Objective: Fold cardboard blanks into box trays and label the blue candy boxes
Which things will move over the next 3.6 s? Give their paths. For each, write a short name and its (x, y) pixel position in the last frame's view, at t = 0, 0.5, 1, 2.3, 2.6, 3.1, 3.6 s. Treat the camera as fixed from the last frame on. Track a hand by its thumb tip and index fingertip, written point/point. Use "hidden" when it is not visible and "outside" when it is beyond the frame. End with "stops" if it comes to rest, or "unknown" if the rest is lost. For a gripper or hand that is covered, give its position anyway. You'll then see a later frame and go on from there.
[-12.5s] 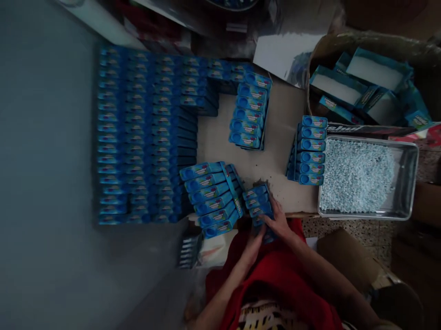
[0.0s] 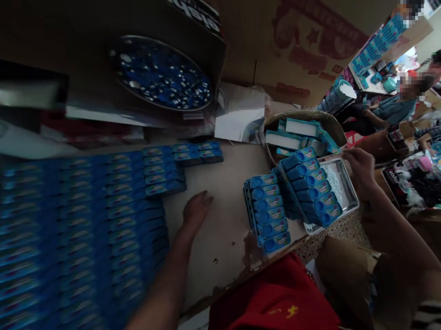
teal cardboard tray: hidden hidden hidden outside outside (191, 294) (198, 274)
bunch of three blue candy boxes: hidden hidden hidden outside (178, 321) (197, 247) (196, 250)
left hand: (212, 199)/(208, 192) (240, 290)/(248, 279) (232, 323)/(234, 312) unknown

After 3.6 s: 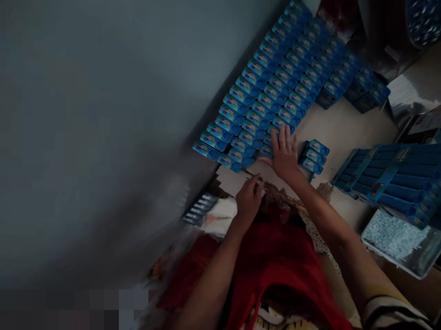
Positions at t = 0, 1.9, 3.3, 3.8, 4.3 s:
teal cardboard tray: (308, 171) (305, 172) (328, 156) (408, 176) (373, 176)
bunch of three blue candy boxes: (315, 156) (315, 156) (349, 187) (400, 195) (366, 195)
bunch of three blue candy boxes: (276, 145) (303, 180) (310, 137) (425, 153) (389, 154)
left hand: (261, 184)/(260, 175) (297, 208)/(294, 184) (370, 160)/(353, 148) outside unknown
right hand: (261, 154)/(273, 131) (295, 193)/(289, 182) (423, 265)/(415, 226) outside/(429, 243) outside

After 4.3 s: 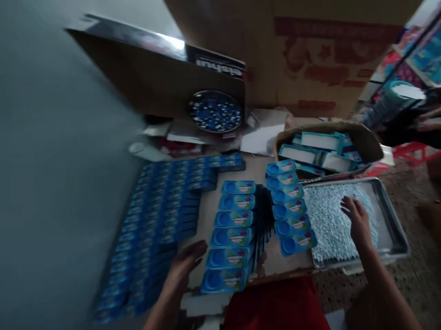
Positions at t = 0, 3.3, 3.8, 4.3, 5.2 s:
right hand: (345, 199)/(341, 199) outside/(102, 229) outside outside/(93, 314) (100, 317)/(134, 294)

